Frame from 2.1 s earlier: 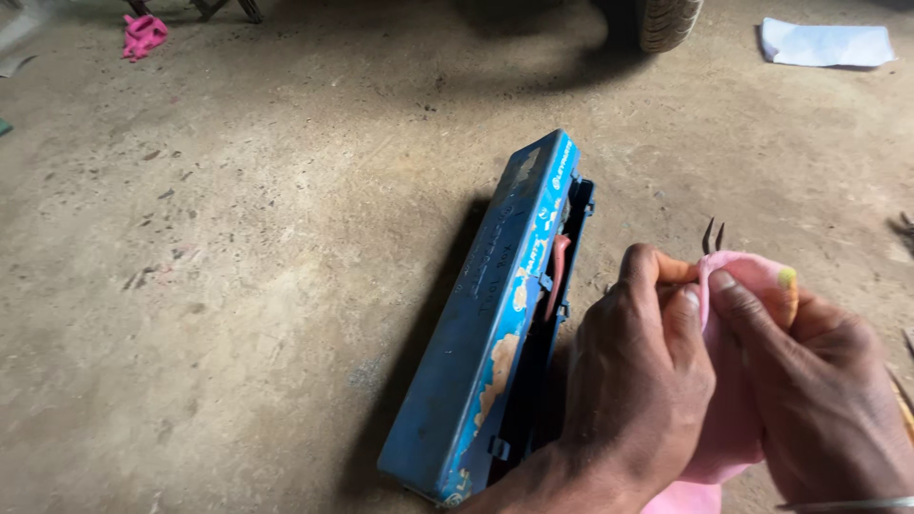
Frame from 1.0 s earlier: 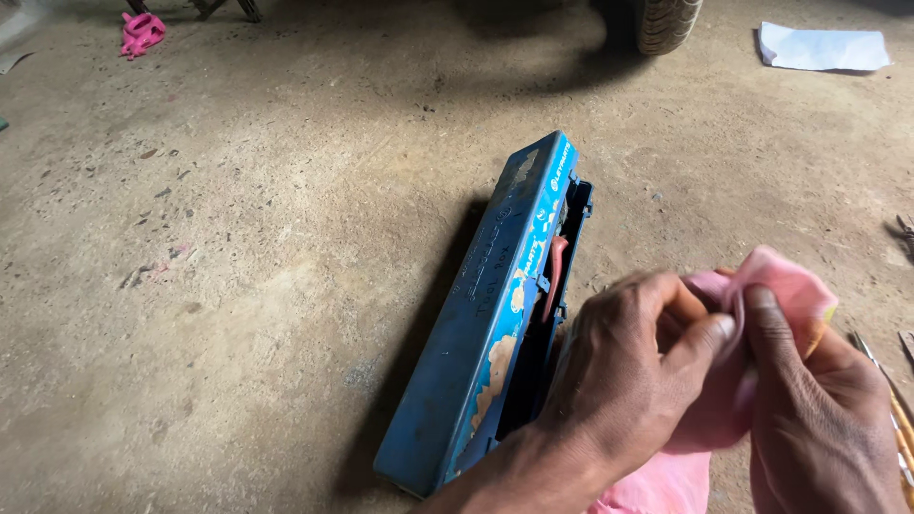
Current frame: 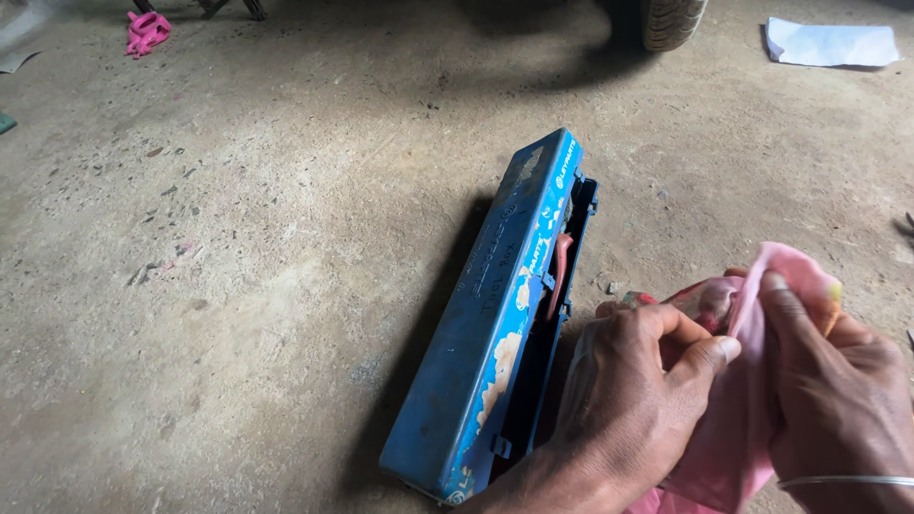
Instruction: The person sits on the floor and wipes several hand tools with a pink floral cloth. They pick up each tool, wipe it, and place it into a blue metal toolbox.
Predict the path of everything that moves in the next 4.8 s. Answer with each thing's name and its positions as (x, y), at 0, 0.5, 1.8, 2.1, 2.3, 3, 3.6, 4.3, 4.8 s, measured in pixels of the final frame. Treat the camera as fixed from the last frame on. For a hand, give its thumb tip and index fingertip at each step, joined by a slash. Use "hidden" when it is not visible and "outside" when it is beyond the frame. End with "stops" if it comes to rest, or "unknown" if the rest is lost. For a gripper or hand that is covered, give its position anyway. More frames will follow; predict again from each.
pink floral cloth: (735, 385) (741, 393) (720, 402) (718, 414) (735, 410) (724, 409) (706, 426) (699, 432) (700, 422)
dark metal needle-nose pliers: hidden (754, 338) hidden hidden (744, 291) (740, 357) (696, 351) (692, 350) (685, 299)
left hand: (736, 341)/(704, 357) (719, 330)/(736, 343) (691, 347)/(684, 396) (702, 350)/(689, 402) (723, 381)/(708, 427) (715, 356)/(731, 399) (672, 330)/(680, 356) (668, 333)/(642, 331) (656, 324)/(648, 311)
right hand: (781, 287)/(756, 298) (817, 299)/(767, 261) (758, 309)/(732, 310) (741, 319)/(716, 327) (786, 303)/(764, 306) (760, 319)/(721, 325) (772, 333)/(744, 320) (701, 351)/(686, 338) (703, 334)/(688, 332)

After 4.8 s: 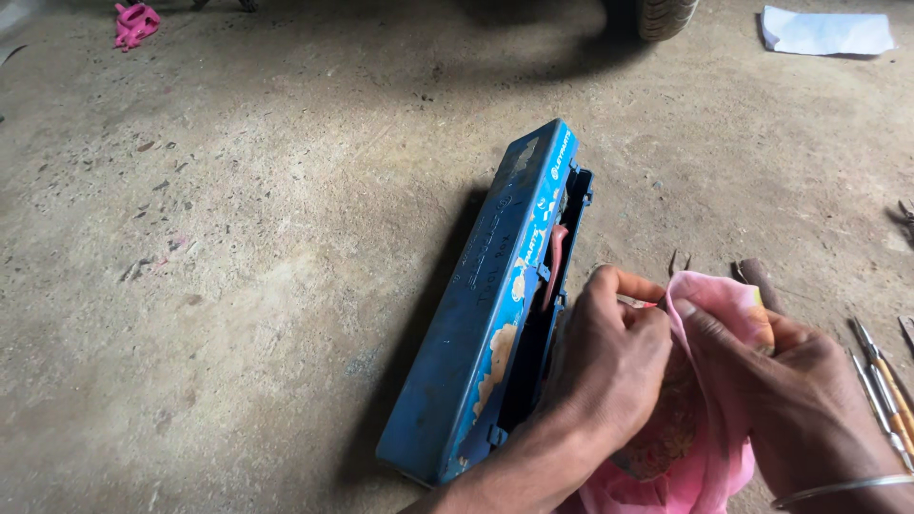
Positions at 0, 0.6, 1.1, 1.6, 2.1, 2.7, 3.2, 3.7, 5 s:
pink floral cloth: (693, 400) (711, 371) (702, 394) (709, 401) (698, 401) (644, 408) (672, 399) stops
dark metal needle-nose pliers: (678, 286) (618, 264) (683, 286) (689, 287) (657, 301) (612, 241) (629, 268) (649, 240) hidden
left hand: (649, 310)/(642, 297) (614, 257)/(625, 265) (683, 313)/(667, 281) (705, 302)/(670, 285) (684, 274)/(660, 287) (606, 204)/(611, 235) (633, 238)/(631, 276) (668, 239)/(655, 276) (578, 377)/(556, 353)
right hand: (696, 320)/(681, 318) (798, 288)/(760, 285) (724, 312)/(727, 281) (735, 301)/(721, 290) (719, 317)/(709, 297) (691, 452)/(680, 419) (709, 357)/(686, 333) (672, 317)/(618, 323) (563, 383)/(543, 366)

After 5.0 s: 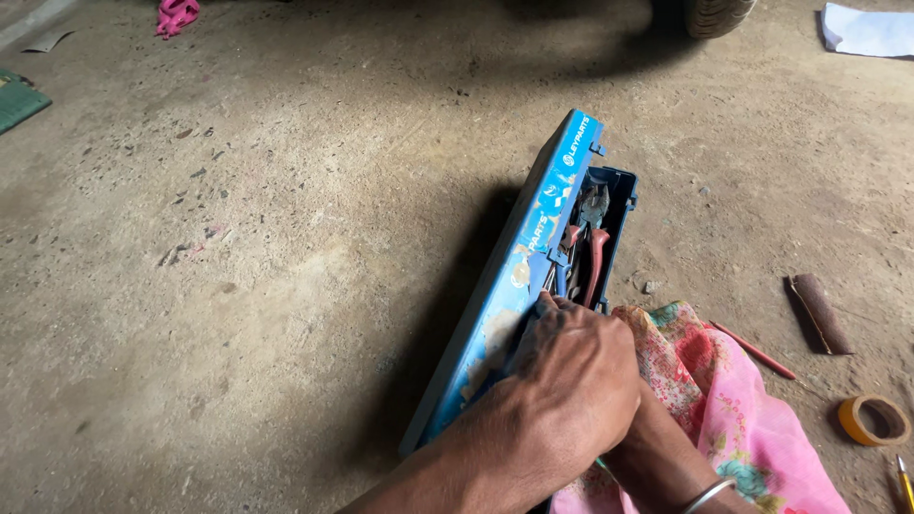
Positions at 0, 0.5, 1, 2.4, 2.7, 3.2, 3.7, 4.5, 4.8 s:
blue metal toolbox: (521, 286) (534, 287) (531, 291) (547, 282) (543, 281) (532, 276) (522, 283) (492, 273) (492, 273)
left hand: (609, 382)/(586, 355) (598, 404)/(584, 377) (580, 414)/(565, 388) (557, 414)/(558, 407) (569, 402)/(572, 404) (585, 389)/(588, 405) (642, 390)/(647, 365) (854, 363)/(853, 347) outside
right hand: (593, 388)/(572, 368) (548, 406)/(534, 384) (537, 405)/(519, 395) (534, 431)/(515, 412) (546, 439)/(547, 377) (592, 435)/(581, 378) (656, 424)/(641, 374) (841, 384)/(829, 343) outside

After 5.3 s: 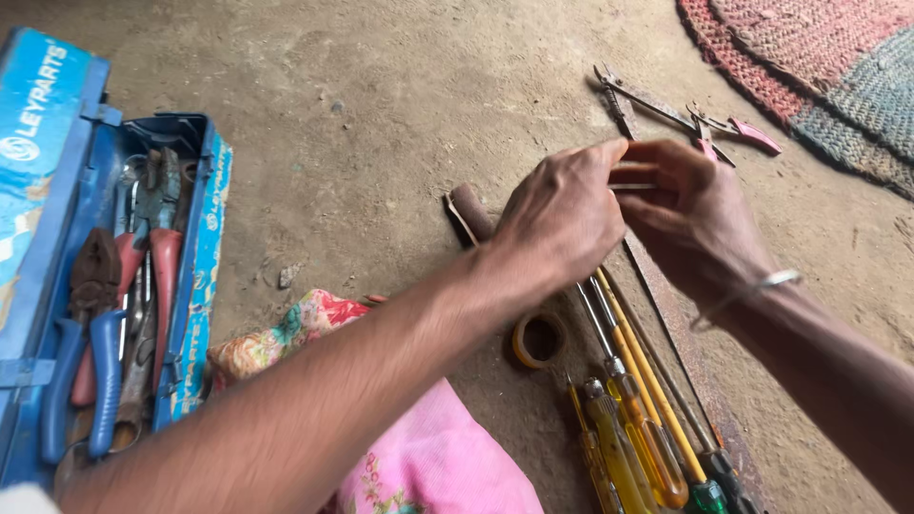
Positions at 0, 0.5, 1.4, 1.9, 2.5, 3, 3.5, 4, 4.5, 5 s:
pink floral cloth: (400, 443) (400, 443) (400, 443) (400, 443) (400, 443) (400, 443) (400, 443) (400, 443) (400, 443) (408, 459)
rusty spring-loaded wire stripper: (631, 103) (631, 103) (610, 121) (585, 129) (465, 79) (328, 266) (274, 386) (259, 403) (229, 428) (229, 444)
small pink-handled cutters: (721, 136) (721, 136) (721, 136) (644, 244) (525, 256) stops
left hand: (594, 182)/(623, 148) (634, 170)/(668, 119) (606, 190)/(627, 125) (595, 136)/(593, 134) (435, 135)/(477, 147) (132, 388)/(259, 358) outside outside outside outside
right hand: (623, 209)/(613, 162) (653, 166)/(655, 141) (630, 151)/(627, 132) (599, 142)/(609, 123) (484, 225)/(478, 176) (293, 455)/(345, 376) outside/(211, 467) outside/(233, 444) (233, 513)/(287, 424) (326, 492)/(357, 456)

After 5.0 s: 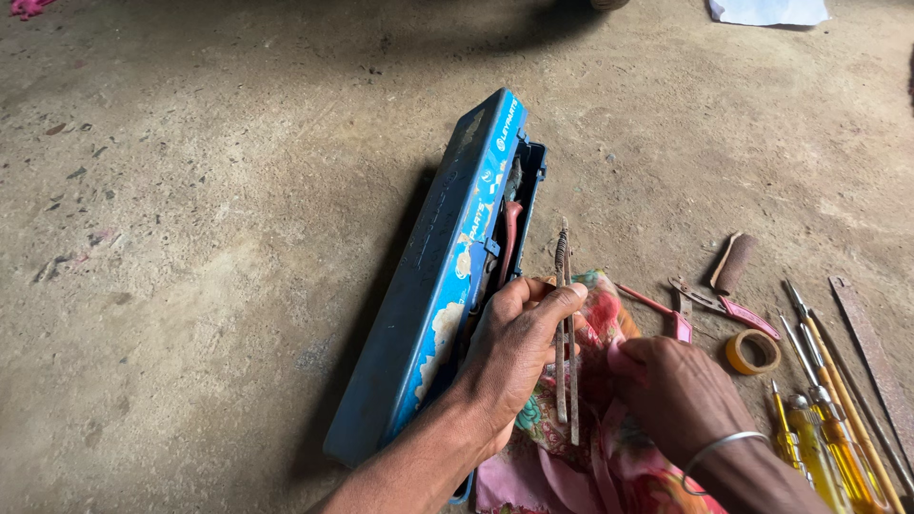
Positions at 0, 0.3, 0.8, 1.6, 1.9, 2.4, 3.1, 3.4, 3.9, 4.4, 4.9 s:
pink floral cloth: (607, 414) (639, 377) (643, 352) (652, 370) (630, 387) (641, 378) (736, 344) (697, 345) (694, 342) (715, 358) (675, 316)
rusty spring-loaded wire stripper: (566, 321) (549, 313) (599, 341) (600, 275) (600, 251) (627, 281) (664, 323) (666, 330) (647, 318) (665, 324) (670, 322)
left hand: (580, 287)/(581, 305) (560, 294)/(552, 323) (621, 293)/(655, 274) (642, 284)/(683, 257) (625, 255)/(666, 270) (622, 283)/(663, 286) (666, 314)/(680, 311) (653, 343)/(649, 371) (646, 346)/(636, 376) (630, 330)/(647, 355) (645, 332)/(660, 378)
right hand: (615, 370)/(627, 363) (685, 298)/(668, 288) (637, 290)/(644, 235) (709, 256)/(670, 251) (610, 328)/(627, 282) (627, 305)/(641, 265) (808, 254)/(749, 242) (726, 274)/(706, 264) (724, 291)/(707, 278) (756, 290)/(722, 288) (708, 307)/(686, 308)

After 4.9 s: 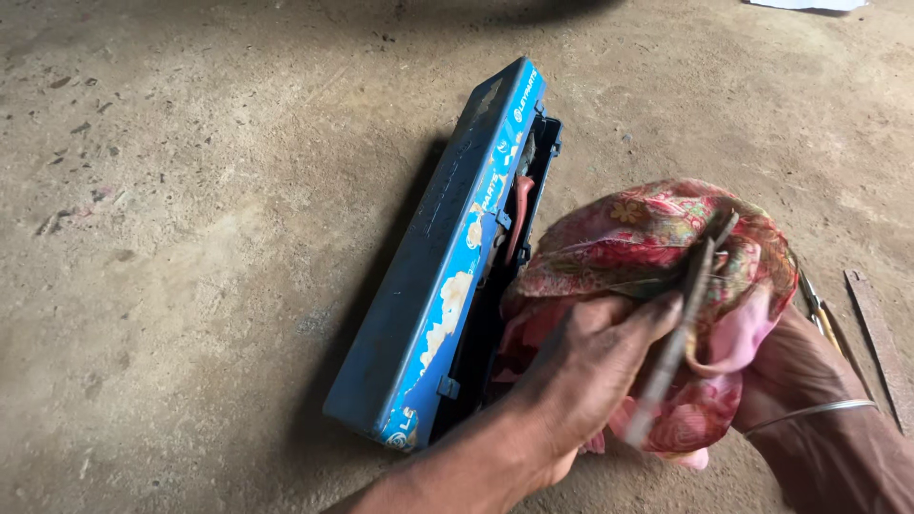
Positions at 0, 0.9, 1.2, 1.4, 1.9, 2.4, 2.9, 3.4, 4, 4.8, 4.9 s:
pink floral cloth: (685, 300) (694, 305) (697, 303) (711, 311) (698, 305) (660, 312) (638, 345) (619, 345) (617, 369) (681, 349) (658, 350)
rusty spring-loaded wire stripper: (693, 293) (672, 291) (680, 293) (675, 290) (678, 299) (613, 225) (598, 199) (563, 157) (538, 100) (650, 253) (657, 232)
left hand: (666, 302)/(677, 351) (669, 299)/(703, 341) (676, 313)/(694, 341) (653, 282)/(684, 314) (671, 311)/(676, 359) (601, 245)/(594, 286) (578, 205)/(589, 253) (538, 170)/(557, 234) (554, 166)/(542, 203) (680, 306)/(631, 262) (657, 280)/(598, 239)
right hand: (725, 288)/(702, 288) (726, 257)/(683, 263) (733, 260)/(708, 267) (794, 237)/(749, 239) (777, 264)/(718, 269) (672, 269)/(672, 306) (659, 291)/(636, 300) (647, 297)/(620, 309) (633, 313)/(610, 321) (679, 256)/(645, 295) (714, 252)/(694, 270)

